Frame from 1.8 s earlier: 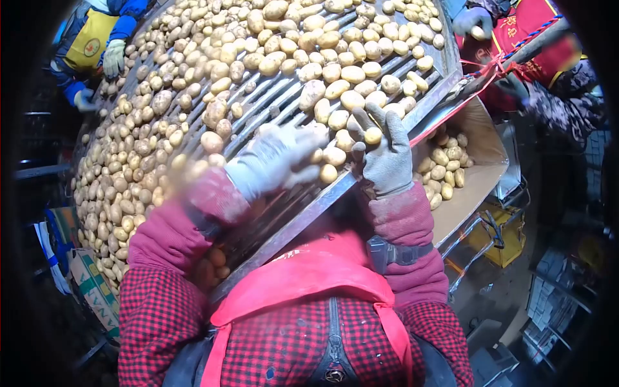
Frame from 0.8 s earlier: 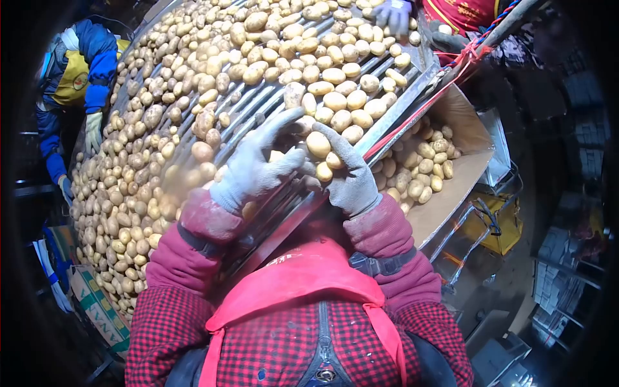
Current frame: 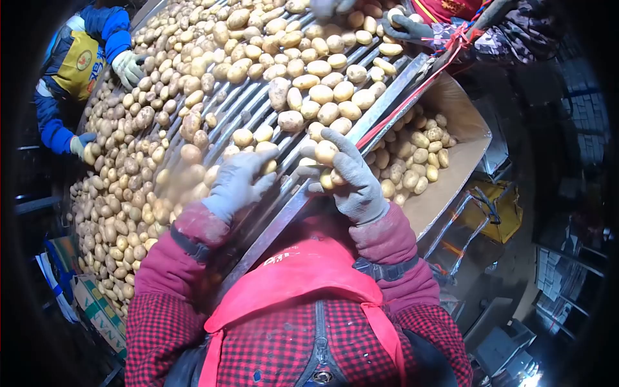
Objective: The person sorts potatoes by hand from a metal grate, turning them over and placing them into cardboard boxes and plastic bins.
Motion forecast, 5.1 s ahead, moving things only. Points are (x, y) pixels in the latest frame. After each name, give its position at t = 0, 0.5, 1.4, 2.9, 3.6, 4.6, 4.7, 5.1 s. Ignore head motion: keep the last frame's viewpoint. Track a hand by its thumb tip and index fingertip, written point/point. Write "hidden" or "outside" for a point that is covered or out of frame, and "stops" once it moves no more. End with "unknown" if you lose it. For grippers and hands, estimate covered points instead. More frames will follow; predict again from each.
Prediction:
handful of small yellow potatoes: (329, 164) (355, 194) (454, 261) (460, 272) hidden hidden hidden hidden
oval yellow potato: (268, 165) (320, 166) (371, 204) hidden hidden hidden hidden hidden
large round mottled potato: hidden hidden hidden hidden (299, 131) (299, 131) (299, 131) (307, 144)
left hand: (273, 175)/(276, 152) (325, 182)/(327, 148) (364, 211)/(381, 188) (400, 228)/(417, 212) (376, 218)/(391, 195) (251, 158)/(244, 151) (255, 156)/(247, 145) (209, 119)/(190, 102)
right hand: (340, 155)/(325, 131) (367, 178)/(344, 161) (468, 256)/(462, 244) (474, 275)/(462, 258) (462, 205)/(463, 187) (311, 128)/(300, 116) (311, 122)/(300, 110) (284, 110)/(275, 116)

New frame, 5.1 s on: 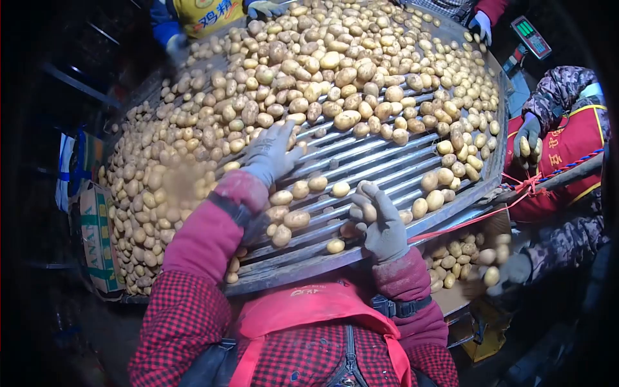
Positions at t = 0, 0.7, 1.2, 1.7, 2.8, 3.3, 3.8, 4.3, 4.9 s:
large round mottled potato: (368, 211) (361, 213) (360, 206) (381, 223) hidden hidden hidden hidden hidden
small yellow potato: hidden hidden hidden hidden (451, 302) (411, 313) (412, 333) (413, 351) (470, 373)
large pale oblong potato: hidden hidden hidden hidden (362, 164) (435, 264) (423, 315) (427, 336) (487, 370)
oblong brownish potato: hidden hidden hidden hidden hidden (435, 240) (441, 287) (443, 323) (422, 320)
left hand: (306, 152)/(295, 125) (300, 88)/(285, 60) (285, 94)/(280, 80) (330, 163)/(329, 144) (352, 140)/(364, 145) (437, 220)/(440, 246) (420, 331)/(447, 308) (446, 327)/(446, 327) (422, 329)/(432, 308)
right hand: (376, 191)/(366, 190) (373, 187)/(355, 178) (381, 181)/(359, 172) (453, 249)/(426, 232) (465, 294)/(467, 273) (433, 301)/(423, 281) (404, 320)/(430, 305) (435, 345)/(432, 327) (480, 379)/(481, 369)

